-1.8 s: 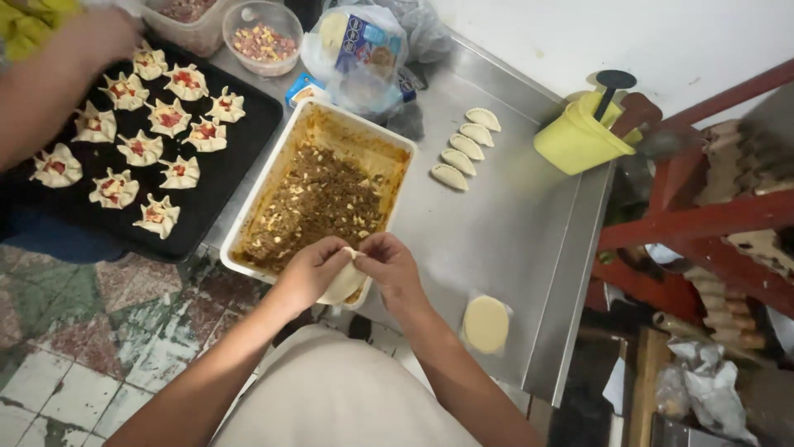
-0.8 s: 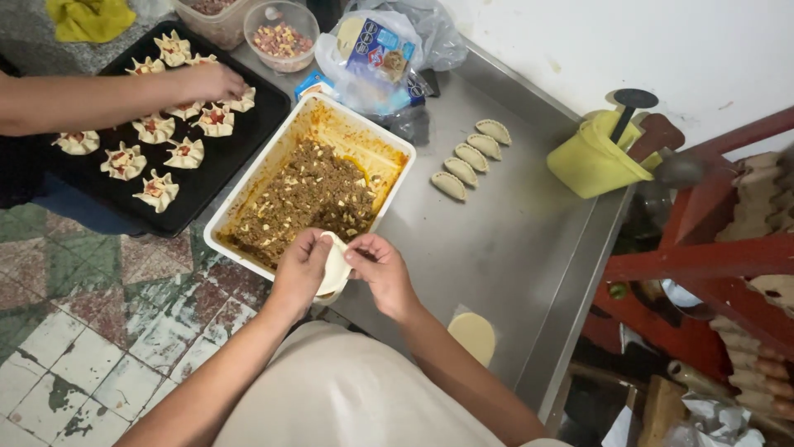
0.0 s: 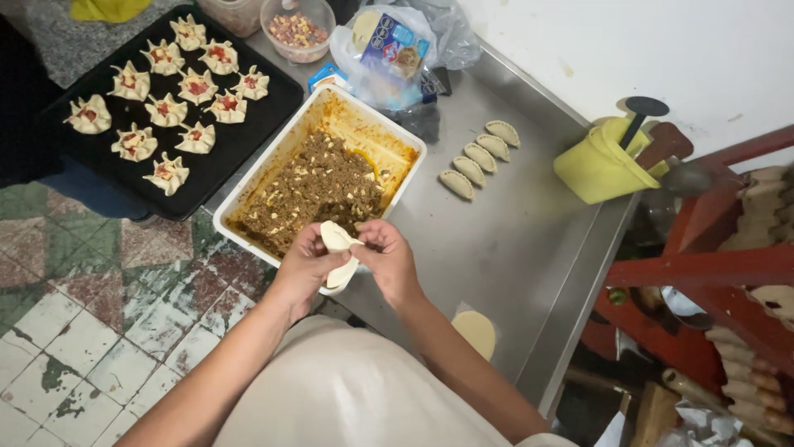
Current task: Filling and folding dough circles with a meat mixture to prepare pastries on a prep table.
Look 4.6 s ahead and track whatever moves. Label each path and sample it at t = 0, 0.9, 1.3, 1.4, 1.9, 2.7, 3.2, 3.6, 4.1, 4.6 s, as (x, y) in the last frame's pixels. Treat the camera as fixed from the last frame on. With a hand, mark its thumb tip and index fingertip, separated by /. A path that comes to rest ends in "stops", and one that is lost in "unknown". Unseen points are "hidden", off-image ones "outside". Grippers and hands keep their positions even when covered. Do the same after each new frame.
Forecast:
folded empanada: (339, 253) (327, 241) (316, 235) (318, 235) (299, 229) (287, 222) (297, 224) (346, 231) (407, 243) (448, 197)
left hand: (351, 252)/(336, 235) (349, 262)/(327, 226) (343, 254)/(319, 225) (345, 256)/(320, 226) (332, 248)/(305, 220) (324, 243)/(294, 216) (308, 229)/(304, 217) (347, 236)/(344, 213) (376, 247)/(375, 218) (285, 293)/(292, 273)
right hand: (350, 248)/(357, 234) (347, 245)/(352, 236) (341, 244)/(347, 237) (343, 242)/(349, 233) (334, 239)/(339, 231) (325, 239)/(336, 234) (331, 240)/(340, 233) (359, 249)/(366, 225) (409, 255)/(415, 239) (448, 204)/(457, 198)

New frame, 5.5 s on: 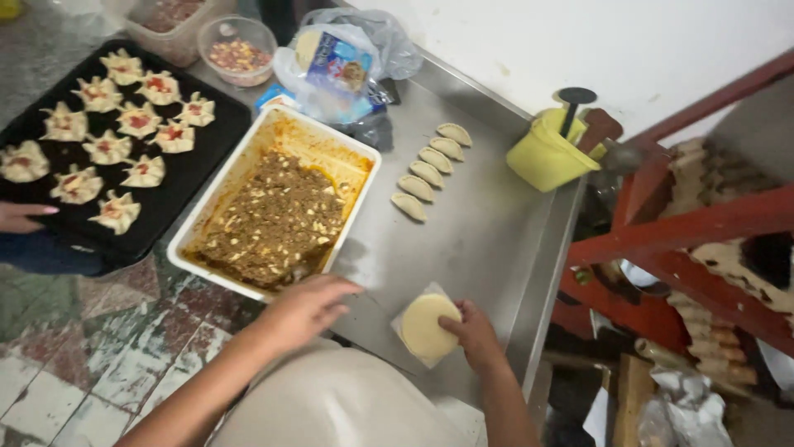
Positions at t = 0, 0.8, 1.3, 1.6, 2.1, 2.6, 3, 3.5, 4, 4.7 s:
stack of dough discs: (429, 325) (421, 306) (439, 300) (441, 299) (427, 295) (416, 289) (419, 286) (436, 339) (454, 353) (454, 353)
single dough disc: hidden hidden hidden hidden hidden (416, 287) (414, 297) (399, 273) (404, 311) (303, 271)
left hand: (343, 312)/(359, 291) (403, 331)/(405, 325) (422, 329)/(418, 324) (433, 330)/(429, 329) (419, 324)/(413, 325) (406, 320)/(403, 317) (405, 292)/(401, 288) (390, 288)/(390, 286) (393, 303)/(392, 294) (282, 246)/(283, 247)
right hand: (441, 317)/(444, 309) (472, 298)/(423, 283) (482, 310)/(436, 290) (477, 311)/(438, 288) (467, 304)/(428, 285) (455, 296)/(416, 281) (408, 315)/(406, 299) (447, 348)/(448, 332) (414, 309)/(410, 301) (320, 275)/(317, 268)

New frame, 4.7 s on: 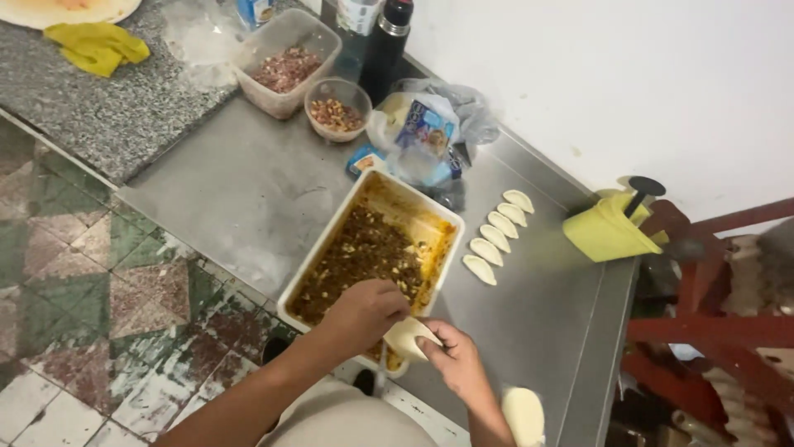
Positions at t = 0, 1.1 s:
single dough disc: (411, 338) (461, 387)
left hand: (400, 315)/(403, 316) (316, 199)/(319, 188)
right hand: (420, 339)/(415, 332) (470, 394)/(489, 379)

